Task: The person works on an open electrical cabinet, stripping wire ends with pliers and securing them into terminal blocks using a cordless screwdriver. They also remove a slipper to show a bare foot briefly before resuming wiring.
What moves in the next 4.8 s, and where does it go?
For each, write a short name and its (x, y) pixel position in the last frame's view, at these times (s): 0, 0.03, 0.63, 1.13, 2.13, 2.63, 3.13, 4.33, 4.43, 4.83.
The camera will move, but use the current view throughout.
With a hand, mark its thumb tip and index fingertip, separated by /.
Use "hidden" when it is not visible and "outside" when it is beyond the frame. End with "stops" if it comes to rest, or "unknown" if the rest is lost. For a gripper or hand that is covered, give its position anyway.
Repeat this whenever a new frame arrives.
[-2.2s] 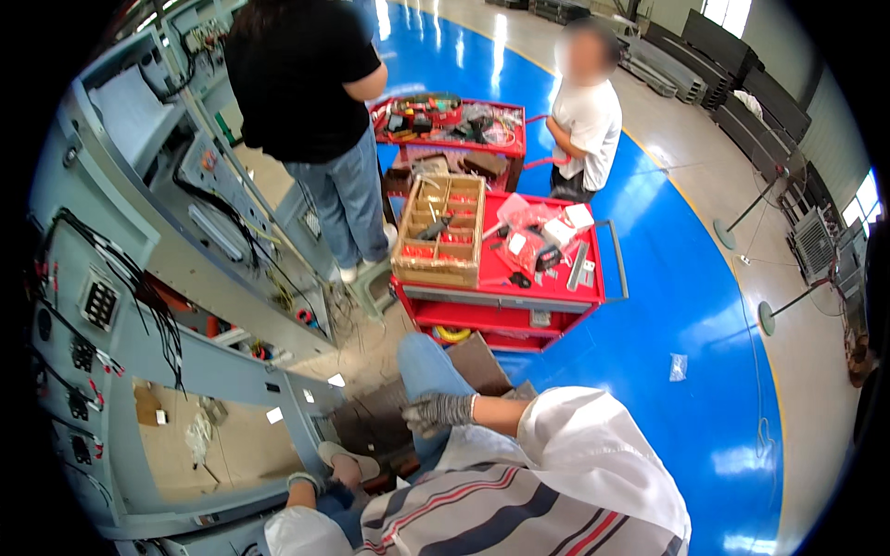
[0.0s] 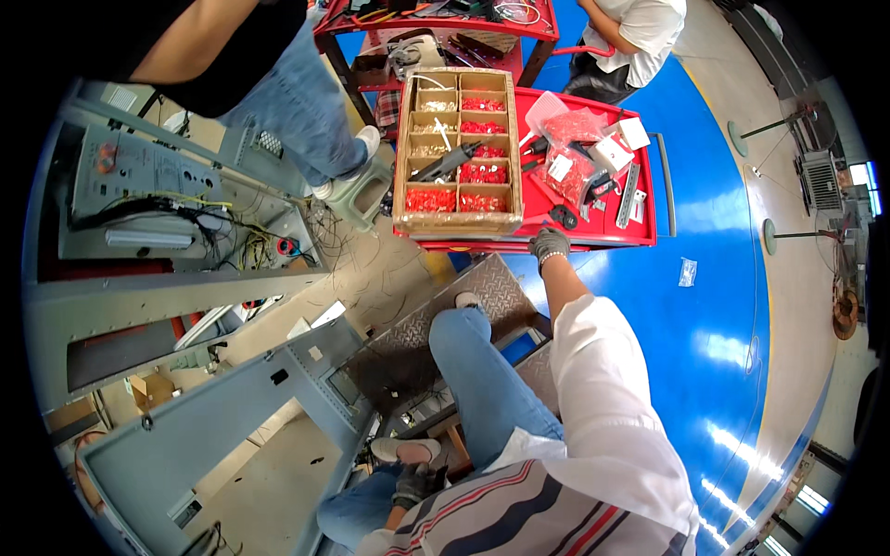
red and blue crimping pliers: (555, 217) (555, 217) (552, 211) (558, 238) hidden hidden hidden hidden hidden hidden
left hand: (425, 463)/(427, 463) (426, 464)/(427, 463) (425, 433)/(425, 433) (402, 433)/(399, 424) outside unknown
right hand: (528, 241)/(534, 239) (526, 240)/(535, 238) (531, 218)/(555, 232) (544, 272)/(545, 270) outside outside outside unknown

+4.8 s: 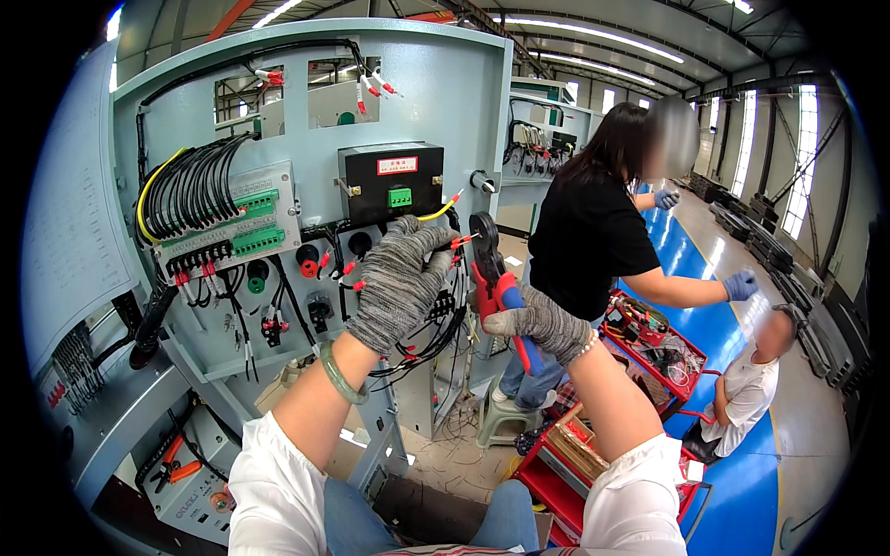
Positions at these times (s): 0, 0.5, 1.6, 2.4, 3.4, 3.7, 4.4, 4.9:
red and blue crimping pliers: (494, 278) (491, 278) (492, 276) (487, 286) (491, 266) (490, 275) (508, 260) (487, 271)
left hand: (443, 254)/(451, 236) (443, 255)/(450, 235) (444, 250)/(451, 229) (444, 250)/(448, 231) (451, 249)/(458, 230) (452, 254)/(456, 233) (446, 238)/(434, 218) (416, 226)/(417, 202)
right hand: (487, 326)/(480, 301) (475, 317)/(487, 271) (482, 320)/(478, 283) (470, 329)/(477, 286) (474, 303)/(490, 252) (474, 315)/(486, 272) (492, 312)/(505, 244) (470, 325)/(485, 256)

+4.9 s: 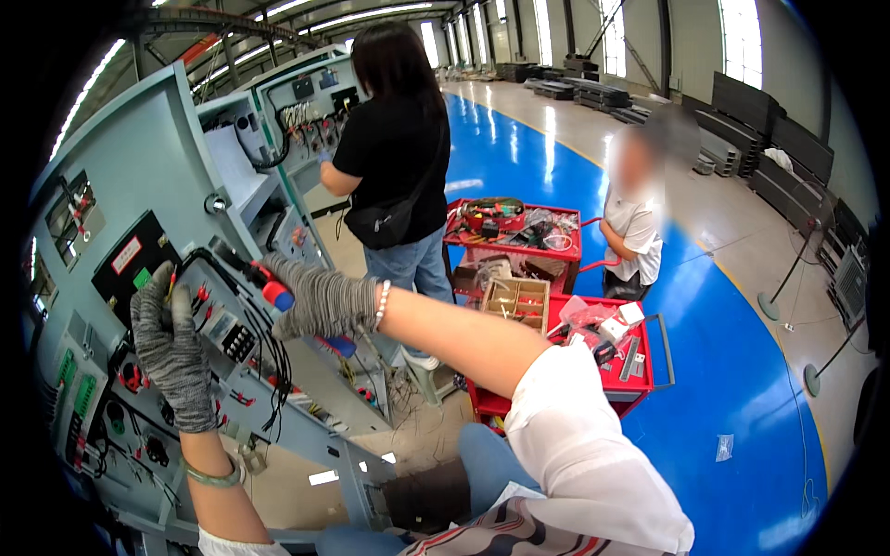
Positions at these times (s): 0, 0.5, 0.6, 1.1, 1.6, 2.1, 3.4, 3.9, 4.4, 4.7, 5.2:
red and blue crimping pliers: (264, 282) (261, 281) (256, 282) (256, 280) (253, 267) (261, 265) (484, 402) (551, 387) (526, 343) stops
left hand: (176, 292)/(168, 270) (183, 294)/(177, 275) (177, 294)/(171, 274) (186, 296)/(177, 276) (191, 289)/(185, 269) (194, 284)/(188, 268) (401, 471)/(394, 450) (431, 537)/(425, 535) (428, 543)/(423, 544) (428, 538)/(424, 539) (422, 517)/(417, 510)
right hand: (275, 342)/(260, 269) (276, 333)/(260, 261) (272, 334)/(259, 263) (269, 335)/(258, 269) (258, 332)/(249, 256) (263, 327)/(246, 252) (487, 398)/(482, 407) (548, 403)/(560, 393) (532, 361)/(530, 347) (525, 379)/(528, 363) (475, 447)/(472, 425)

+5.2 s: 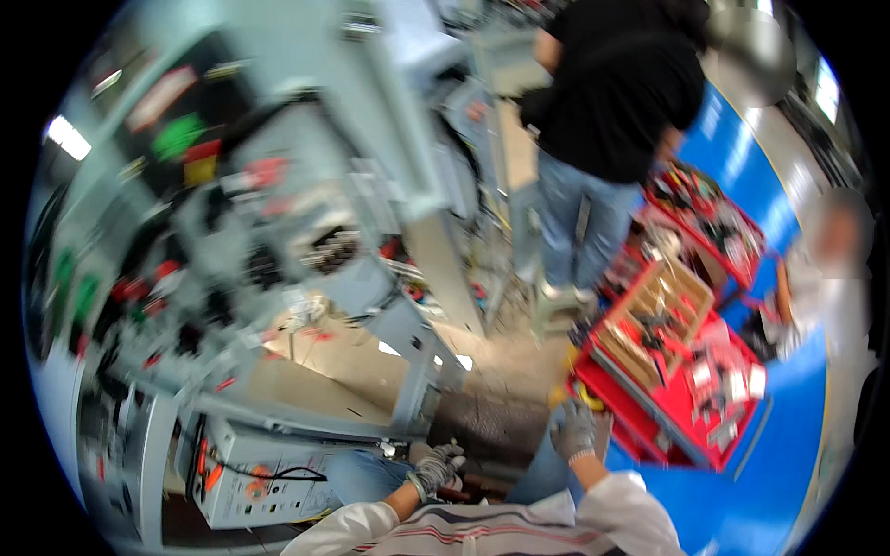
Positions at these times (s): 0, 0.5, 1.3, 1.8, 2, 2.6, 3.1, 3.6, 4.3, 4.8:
green terminal block plug: (179, 136) (179, 136) (179, 136) (207, 113) (218, 105) (208, 114) (199, 122) (364, 348) (456, 431) (466, 439)
left hand: (459, 462)/(459, 452) (385, 421)/(380, 402) (427, 466)/(424, 443) (428, 468)/(425, 449) (428, 466)/(424, 447) (426, 464)/(424, 442) (438, 483)/(436, 458) (425, 462)/(424, 436) (460, 437)/(464, 429) (469, 436)/(474, 438)
right hand: (554, 425)/(566, 402) (511, 378)/(525, 351) (194, 116)/(263, 47) (214, 119)/(281, 62) (221, 118)/(288, 58) (194, 138)/(262, 93) (216, 110)/(259, 70) (358, 255)/(385, 178) (573, 373)/(574, 366) (657, 319)/(661, 314)

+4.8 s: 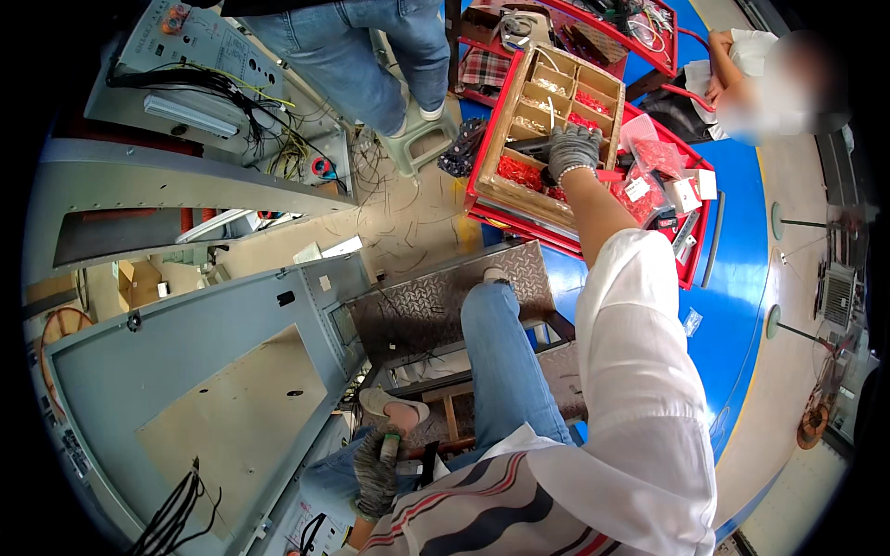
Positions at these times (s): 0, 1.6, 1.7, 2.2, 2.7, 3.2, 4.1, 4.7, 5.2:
green terminal block plug: (392, 435) outside outside outside outside (311, 546) (305, 539) (308, 547) (311, 555)
dark gray cordless screwdriver: (535, 145) outside outside outside outside outside outside outside outside
left hand: (392, 439)/(398, 432) outside outside outside outside/(343, 544) outside/(301, 530) (298, 549)/(297, 527) outside/(301, 533) outside/(308, 538)
right hand: (557, 140)/(559, 129) outside outside outside outside outside/(429, 541) outside/(430, 547) outside outside

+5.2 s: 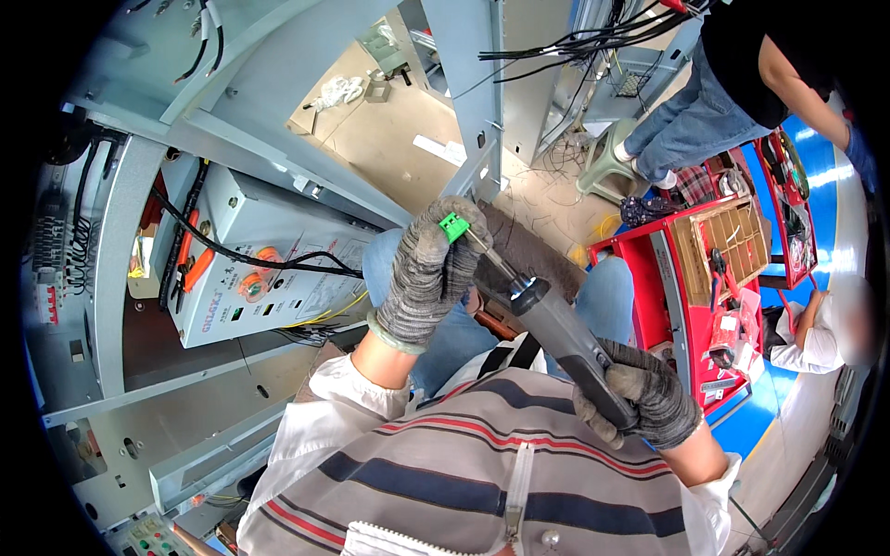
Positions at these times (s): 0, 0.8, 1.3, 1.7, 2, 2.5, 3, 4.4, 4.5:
dark gray cordless screwdriver: (570, 345) (572, 349) (568, 346) (562, 335) (561, 335) (564, 325) (574, 329) stops
left hand: (423, 236)/(467, 215) (434, 246)/(473, 231) (436, 237)/(469, 227) (422, 212)/(461, 204) (426, 211)/(467, 205) (436, 211)/(470, 204) (442, 234)/(472, 211) (434, 236)/(471, 216) (430, 224)/(468, 210)
right hand: (618, 371)/(583, 376) (621, 376)/(582, 367) (617, 373)/(579, 364) (598, 374)/(569, 360) (598, 367)/(565, 345) (588, 376)/(593, 328) (598, 384)/(605, 325) stops

